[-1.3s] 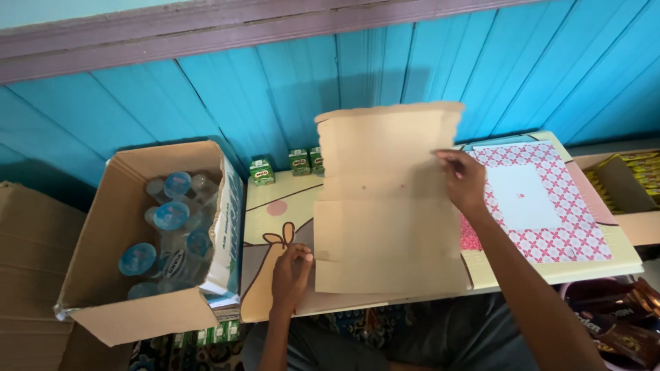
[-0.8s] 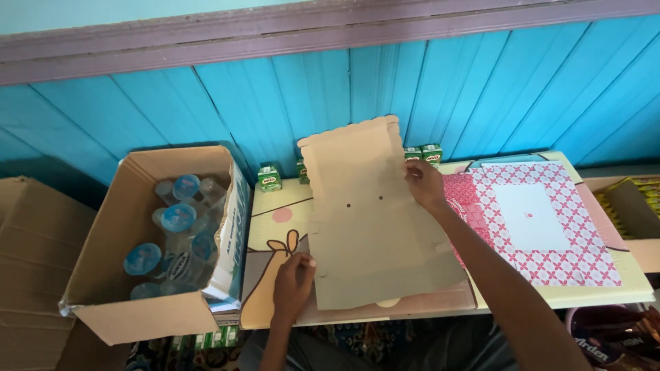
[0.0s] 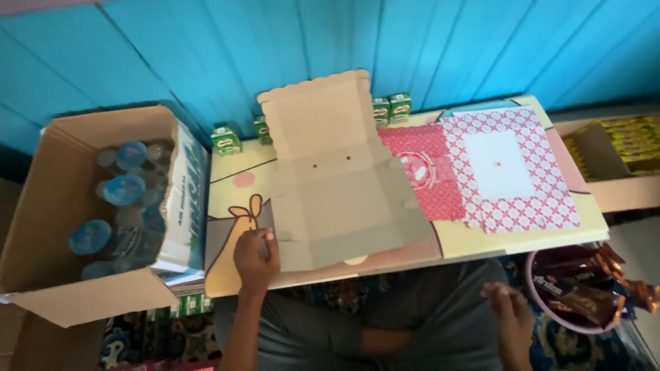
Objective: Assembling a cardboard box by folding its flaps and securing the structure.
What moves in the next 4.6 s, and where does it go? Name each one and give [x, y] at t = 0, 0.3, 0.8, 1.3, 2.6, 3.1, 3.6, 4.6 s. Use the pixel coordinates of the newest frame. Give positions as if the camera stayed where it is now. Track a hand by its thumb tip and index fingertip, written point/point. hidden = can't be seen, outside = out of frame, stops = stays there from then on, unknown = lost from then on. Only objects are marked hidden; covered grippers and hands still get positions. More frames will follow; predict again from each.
scalloped cardboard box blank: [335, 174] [335, 174] [338, 183] [350, 203] [335, 212] [335, 212] [343, 186] [342, 177]
left hand: [271, 235]/[269, 232] [281, 256]/[270, 244] [297, 277]/[274, 262] [311, 303]/[290, 285] outside [296, 339]/[291, 320] [304, 300]/[275, 267] [285, 257]/[279, 249]
right hand: [506, 291]/[495, 286] [475, 284]/[470, 275] [427, 246]/[440, 226] [433, 273]/[445, 251] outside/[529, 318] [522, 305]/[515, 290] [443, 258]/[444, 222] [421, 216]/[414, 200]

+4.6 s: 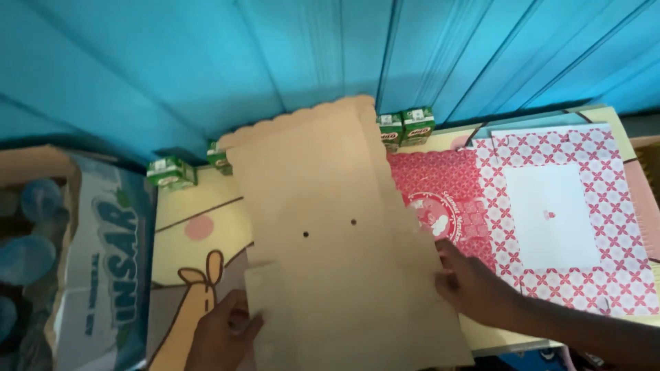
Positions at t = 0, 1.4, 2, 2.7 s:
scalloped cardboard box blank: [333, 239] [321, 252] [317, 251] [320, 245]
left hand: [258, 324]/[250, 310] [289, 366]/[245, 329] outside/[283, 338] outside/[303, 347]
right hand: [440, 285]/[432, 258] [428, 349]/[434, 280] [410, 367]/[399, 311] [413, 354]/[395, 307]

